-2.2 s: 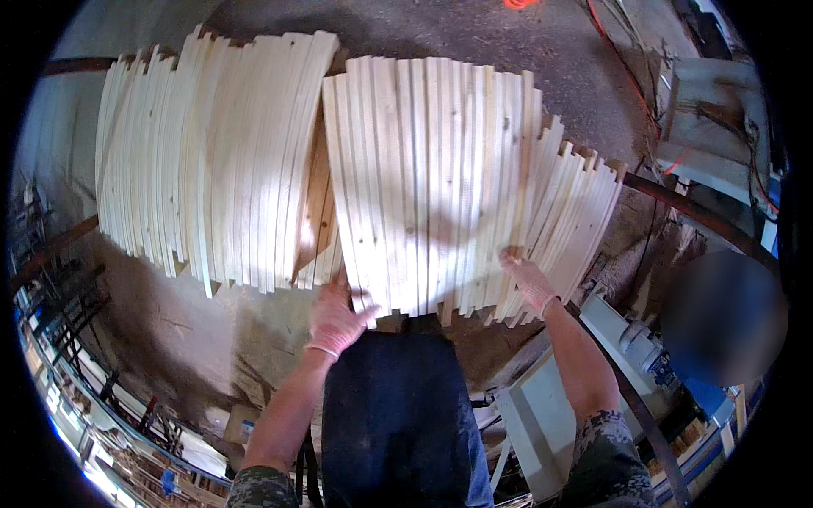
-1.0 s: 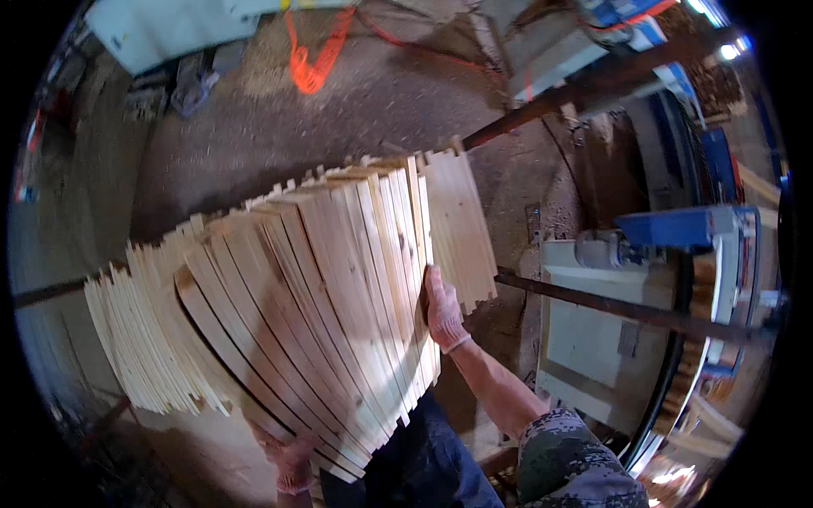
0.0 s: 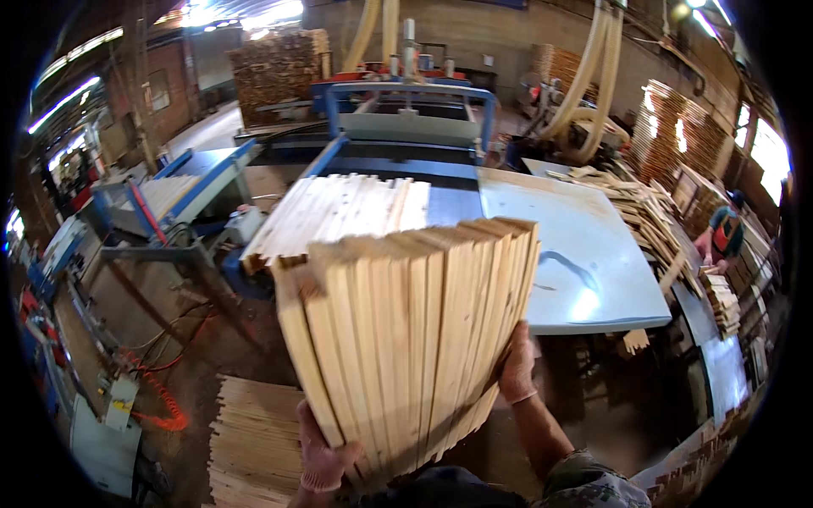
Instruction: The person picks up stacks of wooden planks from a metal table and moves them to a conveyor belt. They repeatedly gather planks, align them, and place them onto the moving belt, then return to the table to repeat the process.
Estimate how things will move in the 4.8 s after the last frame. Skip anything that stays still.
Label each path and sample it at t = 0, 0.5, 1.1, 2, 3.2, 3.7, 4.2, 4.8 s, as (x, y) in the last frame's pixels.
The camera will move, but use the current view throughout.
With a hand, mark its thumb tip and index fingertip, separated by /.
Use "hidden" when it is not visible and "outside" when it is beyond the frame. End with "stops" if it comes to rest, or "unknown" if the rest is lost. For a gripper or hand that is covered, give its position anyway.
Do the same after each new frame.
bundle of pale narrow wooden strips: (406, 345) (542, 292) (495, 264) (469, 251) (451, 244) stops
small bunch of wooden strips: hidden hidden hidden (509, 248) (527, 241) (533, 250) stops
left hand: (358, 434)/(322, 396) (503, 280)/(486, 266) (457, 234)/(450, 238) (495, 254)/(486, 237) (262, 227)/(241, 210) (253, 229)/(229, 214) (344, 275)/(357, 284) (415, 306)/(424, 321)
right hand: (523, 324)/(499, 328) (606, 277)/(595, 297) (533, 237)/(541, 247) (515, 243)/(529, 242) (513, 251)/(511, 233) (495, 238)/(502, 238) (484, 255)/(490, 256) (471, 361)/(466, 362)

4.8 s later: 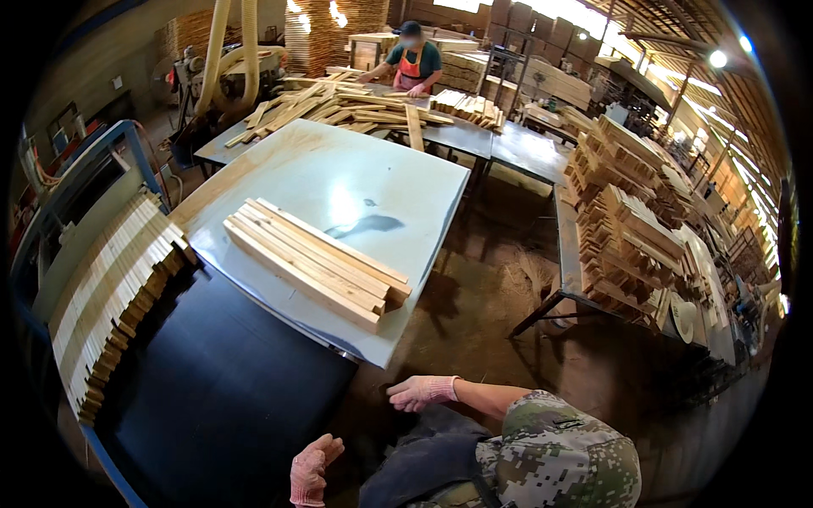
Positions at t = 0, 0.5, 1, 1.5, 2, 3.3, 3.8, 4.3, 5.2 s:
left hand: (316, 451)/(329, 438) (390, 415)/(395, 404) (481, 315)/(480, 311) (488, 225)/(487, 234) (507, 188)/(506, 195) (450, 128)/(439, 127) (443, 120)/(437, 118) (457, 123)/(452, 124) (466, 119)/(459, 120)
right hand: (392, 401)/(383, 400) (472, 381)/(472, 381) (494, 336)/(500, 337) (511, 301)/(512, 306) (522, 262)/(522, 266) (498, 142)/(504, 146) (489, 126)/(493, 131) (494, 127)/(496, 128) (498, 129)/(501, 132)

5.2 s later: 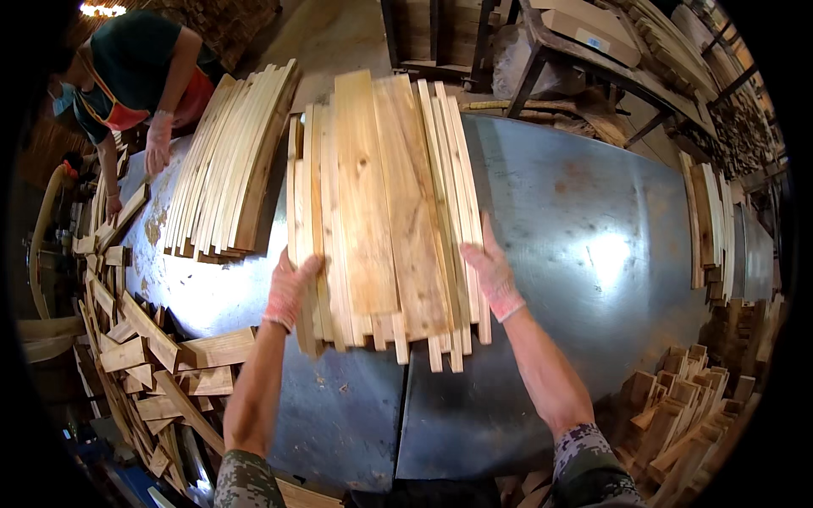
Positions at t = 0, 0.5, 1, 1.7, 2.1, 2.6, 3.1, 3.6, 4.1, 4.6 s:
bundle of mixed wooden strips: (387, 222) (464, 384) (472, 446) (473, 482) outside outside outside outside outside outside
bunch of wide wooden boards: (387, 201) (472, 385) (493, 452) (489, 491) outside outside outside outside hidden hidden
left hand: (319, 257)/(304, 246) (370, 414)/(352, 383) (388, 453)/(386, 422) (414, 493)/(400, 460) outside outside outside outside unknown
right hand: (465, 247)/(485, 217) (500, 428)/(520, 399) (511, 475)/(521, 457) (525, 490)/(515, 471) outside/(491, 502) outside outside outside outside unknown

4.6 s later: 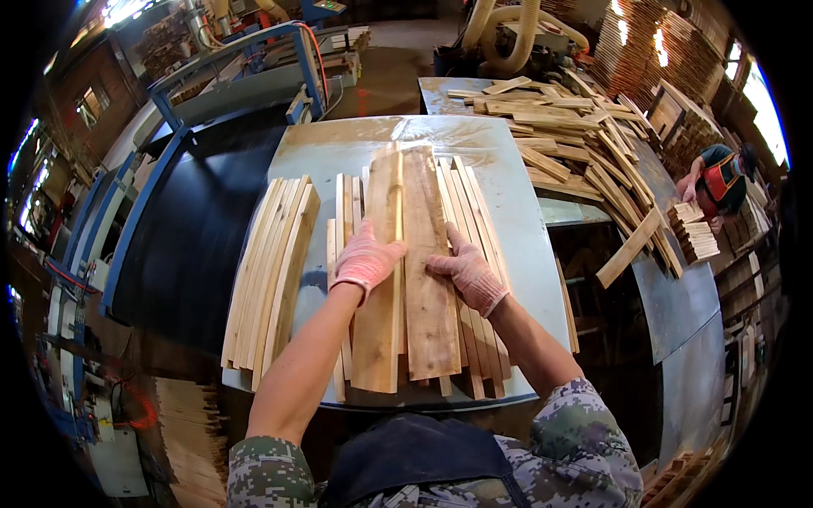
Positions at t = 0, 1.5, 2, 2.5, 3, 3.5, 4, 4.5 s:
small bunch of wooden strips: (268, 277) (268, 277) (268, 277) (268, 277) (276, 273) (262, 270) (162, 270) (127, 255)
bundle of mixed wooden strips: (426, 286) (411, 279) (419, 267) (423, 263) (427, 280) (346, 263) (205, 265) (164, 250)
bunch of wide wooden boards: (406, 264) (442, 170) (425, 129) (436, 143) stops
left hand: (405, 249)/(361, 218) (351, 336)/(304, 314) (360, 335)/(314, 312) (382, 321)/(348, 296) (278, 296)/(241, 267) (250, 293)/(226, 277) (157, 282)/(148, 270) (134, 267)/(125, 264)
right hand: (427, 260)/(441, 228) (457, 178)/(464, 118) (453, 133)/(438, 114) (453, 155)/(448, 128) (505, 231)/(504, 236) (415, 283)/(421, 279) (232, 286)/(245, 287) (164, 262)/(176, 270)

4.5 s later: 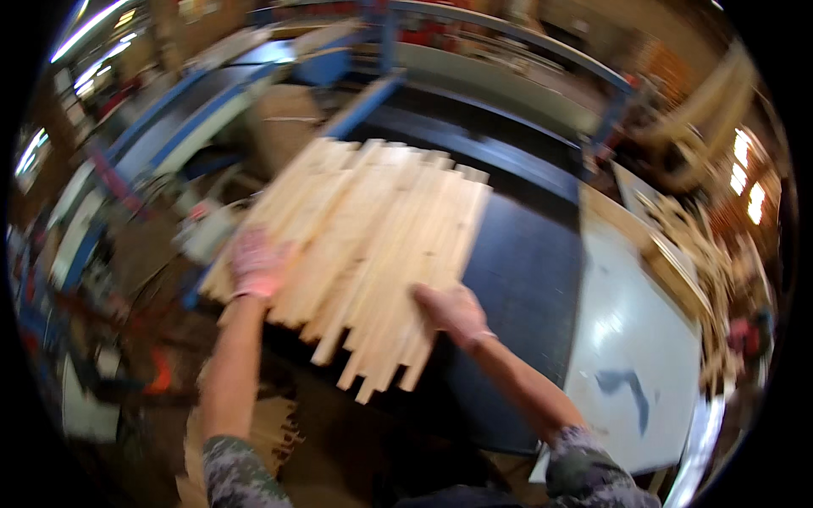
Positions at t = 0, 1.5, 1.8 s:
small bunch of wooden strips: (282, 222) (268, 233) hidden
bundle of mixed wooden strips: (387, 254) (379, 220) (379, 220)
left hand: (290, 247)/(262, 229) outside outside
right hand: (423, 293)/(425, 304) (450, 485)/(453, 473) (413, 482)/(417, 482)

